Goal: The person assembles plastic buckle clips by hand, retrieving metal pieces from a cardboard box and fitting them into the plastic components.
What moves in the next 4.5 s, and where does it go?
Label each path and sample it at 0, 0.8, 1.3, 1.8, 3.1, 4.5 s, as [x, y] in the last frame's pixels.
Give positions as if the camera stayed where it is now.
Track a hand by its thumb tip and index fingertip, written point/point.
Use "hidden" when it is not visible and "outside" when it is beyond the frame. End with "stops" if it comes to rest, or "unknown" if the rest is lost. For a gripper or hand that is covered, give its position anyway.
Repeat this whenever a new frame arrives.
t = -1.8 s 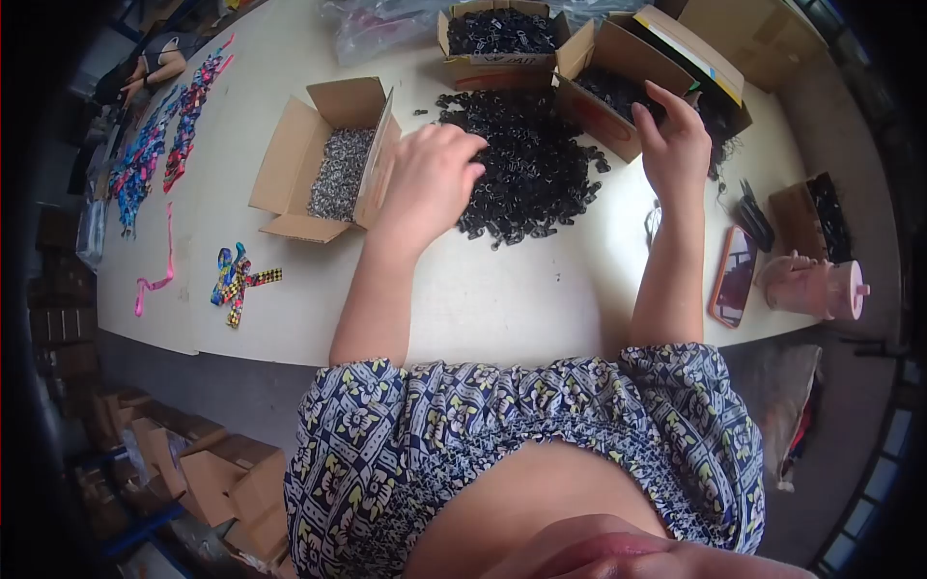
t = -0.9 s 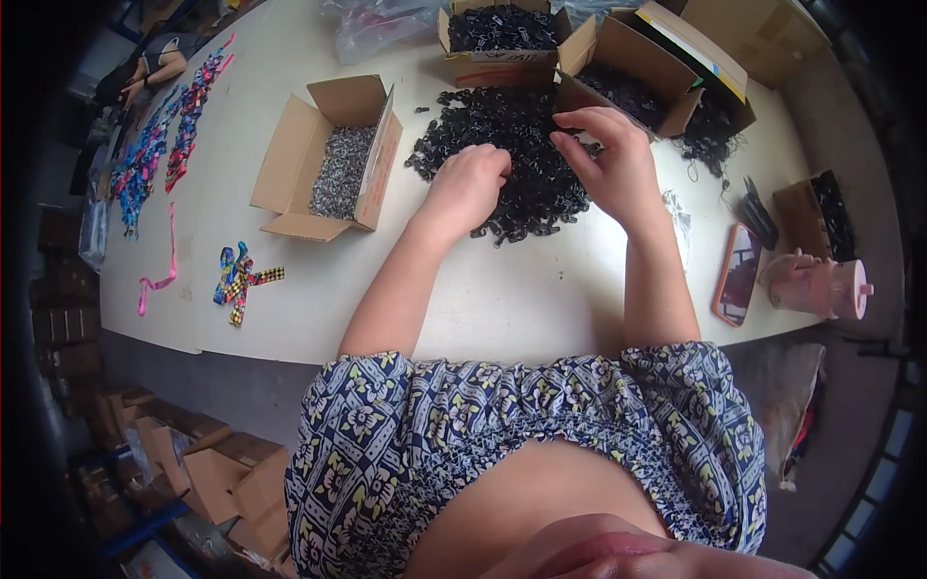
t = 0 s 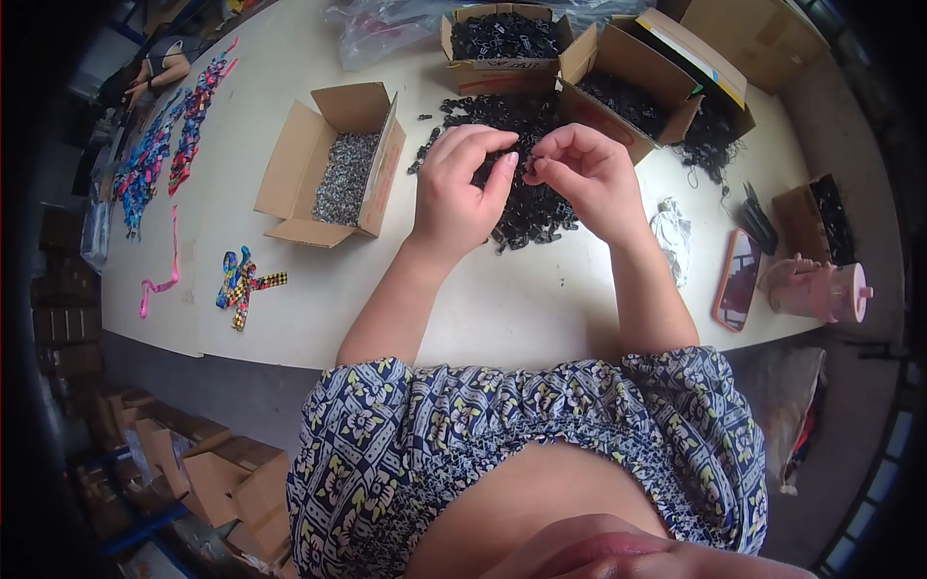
left hand: [508, 157]/[509, 140] [513, 163]/[519, 155] [513, 164]/[521, 155] [521, 169]/[524, 160] [506, 166]/[508, 164] [513, 160]/[508, 156]
right hand: [537, 162]/[535, 152] [530, 165]/[524, 147] [530, 164]/[534, 170] [537, 158]/[536, 162] [520, 180]/[532, 176] [528, 169]/[540, 162]

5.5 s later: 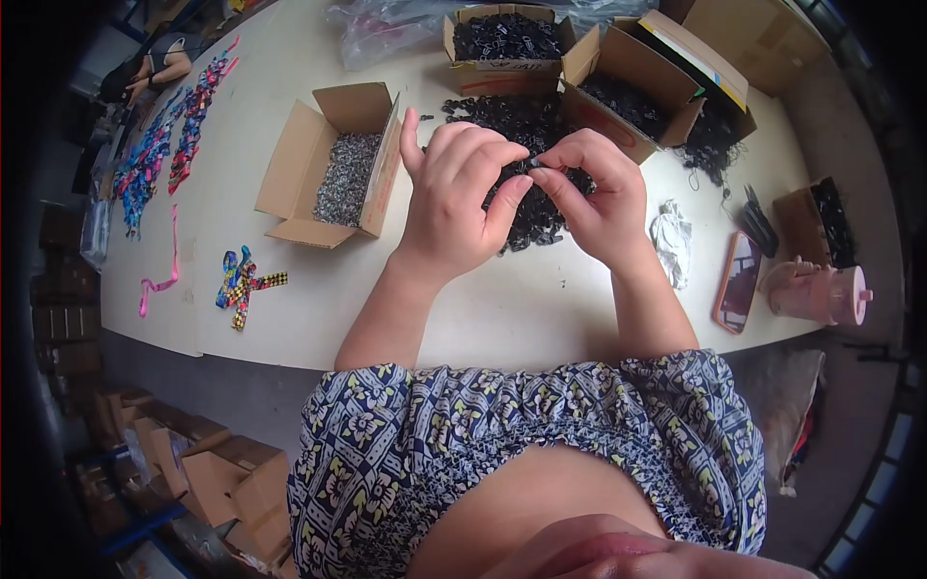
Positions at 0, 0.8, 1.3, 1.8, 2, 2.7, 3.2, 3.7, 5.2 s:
black plastic buckle clip: [532, 164] [529, 165] [527, 165] [524, 167] [525, 168] [548, 143] hidden hidden hidden
left hand: [528, 177]/[518, 157] [526, 177]/[515, 162] [523, 173]/[513, 160] [520, 169]/[509, 163] [521, 170]/[511, 164] [356, 121]/[340, 114] [343, 128]/[341, 123] [355, 151]/[352, 144] [531, 179]/[533, 172]
right hand: [536, 174]/[548, 168] [535, 176]/[547, 169] [534, 176]/[546, 169] [533, 177]/[545, 170] [530, 180]/[542, 171] [552, 151]/[561, 144] [821, 237]/[774, 215] outside/[722, 527] [772, 517]/[748, 472]

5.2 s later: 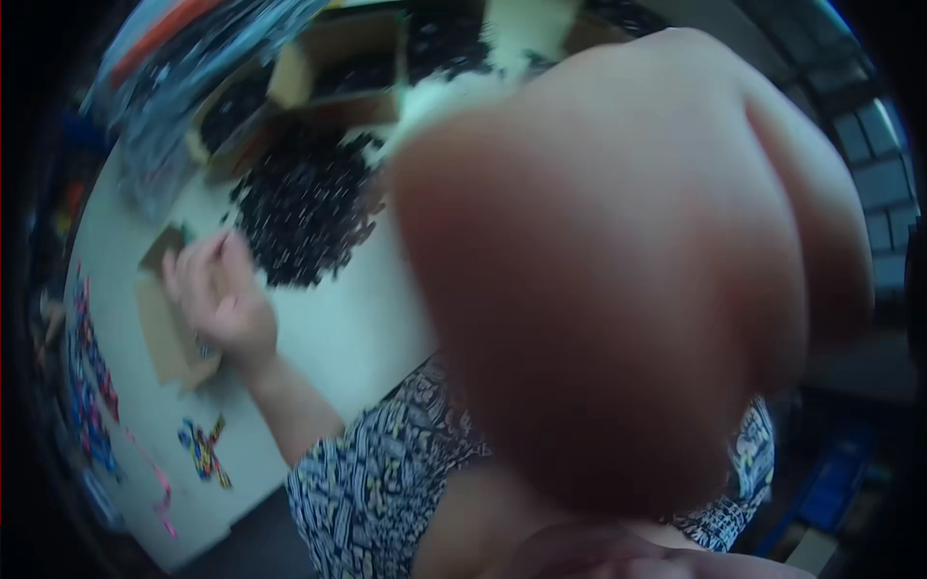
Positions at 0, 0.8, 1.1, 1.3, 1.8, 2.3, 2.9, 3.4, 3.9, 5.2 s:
black plastic buckle clip: hidden hidden hidden [331, 231] [248, 184] [233, 211] [254, 212] stops
left hand: [235, 234]/[229, 229] [334, 265]/[327, 249] [343, 263]/[335, 247] [335, 247]/[322, 230] [246, 196]/[243, 185] [228, 223]/[224, 201] [241, 232]/[231, 223] [241, 231]/[227, 221] [247, 232]/[229, 224] [255, 224]/[246, 212]
right hand: [665, 459]/[593, 390] [378, 226]/[369, 224] [371, 231]/[366, 230] [338, 221]/[334, 218] [264, 177]/[261, 170] [250, 216]/[247, 198] [269, 218]/[265, 205] stops

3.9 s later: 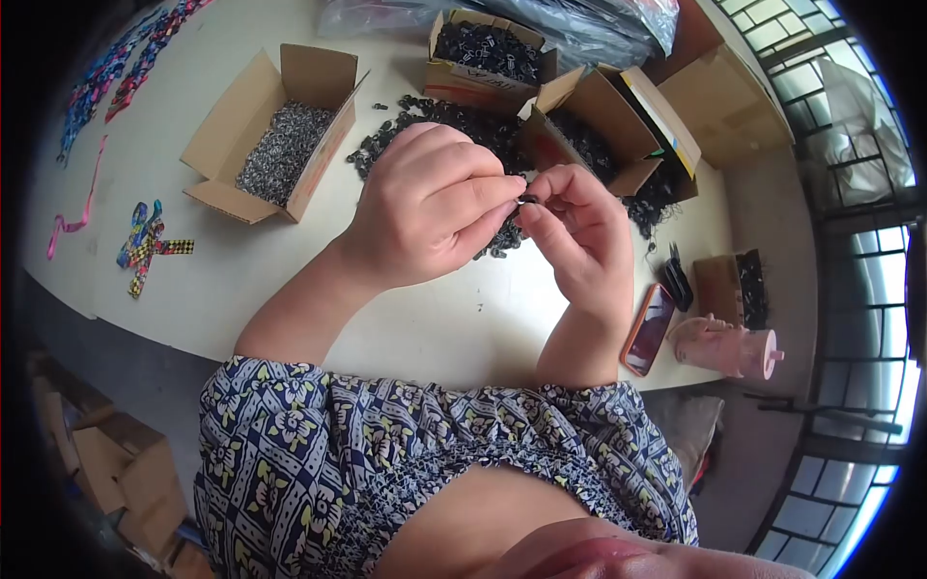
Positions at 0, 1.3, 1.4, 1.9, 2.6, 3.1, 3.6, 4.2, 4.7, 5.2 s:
black plastic buckle clip: [526, 198] [513, 193] [516, 192] [506, 183] [511, 173] [510, 171] [513, 172] [508, 174] [514, 174] [507, 179]
left hand: [498, 197]/[516, 185] [498, 195]/[509, 182] [497, 190]/[510, 180] [483, 176]/[495, 171] [493, 183]/[501, 163] [499, 182]/[492, 166] [495, 187]/[511, 160] [492, 189]/[498, 163] [496, 189]/[502, 157] [490, 188]/[501, 172]
right hand: [518, 209]/[528, 202] [522, 206]/[524, 204] [522, 206]/[527, 203] [498, 201]/[515, 195] [507, 184]/[521, 174] [511, 178]/[523, 173] [517, 183]/[532, 174] [518, 187]/[532, 175] [520, 186]/[533, 174] [517, 187]/[528, 180]

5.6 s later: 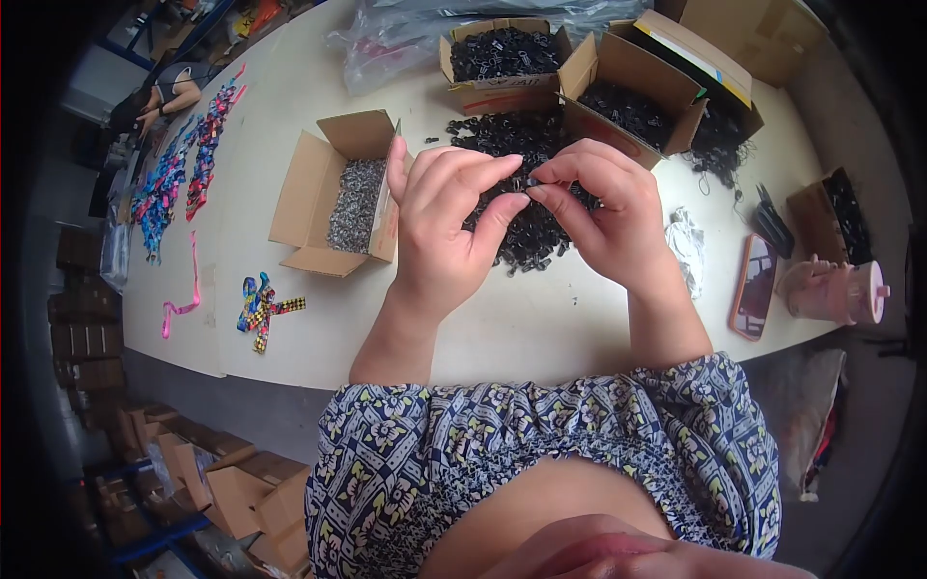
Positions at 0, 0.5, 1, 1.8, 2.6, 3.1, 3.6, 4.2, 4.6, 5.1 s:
left hand: [523, 198]/[518, 176] [520, 193]/[506, 184] [518, 196]/[511, 179] [504, 188]/[493, 186] [513, 194]/[502, 182] [478, 168]/[463, 170] [309, 161]/[301, 150] [371, 217]/[361, 176] [383, 206]/[380, 162] [379, 179]/[380, 171]
right hand: [540, 191]/[547, 181] [534, 195]/[541, 182] [536, 194]/[541, 180] [524, 211]/[537, 191] [531, 194]/[539, 180] [539, 176]/[551, 166] [656, 106]/[663, 90] [596, 221]/[600, 199] [554, 226]/[555, 221] [532, 242]/[532, 240]

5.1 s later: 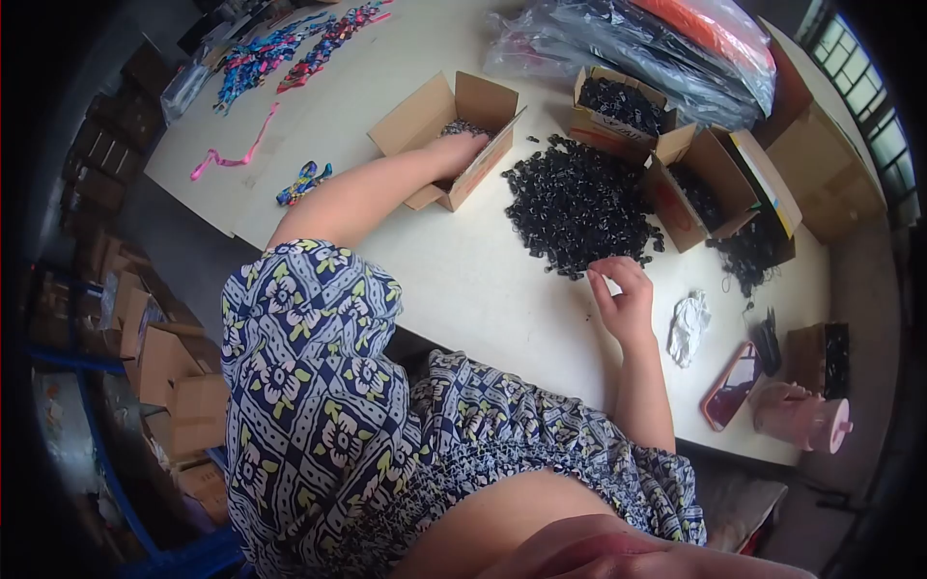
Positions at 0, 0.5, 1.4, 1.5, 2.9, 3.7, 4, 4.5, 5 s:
handful of small metal pieces: [466, 132] [447, 137] hidden hidden hidden [481, 143] [478, 149] [483, 146] [468, 140]
left hand: [480, 154]/[483, 148] [460, 134]/[459, 120] [467, 155]/[463, 134] [476, 147]/[468, 116] [470, 176]/[465, 139] [483, 150]/[485, 128] [467, 157]/[480, 148] [466, 143]/[492, 136] [459, 186]/[473, 135]

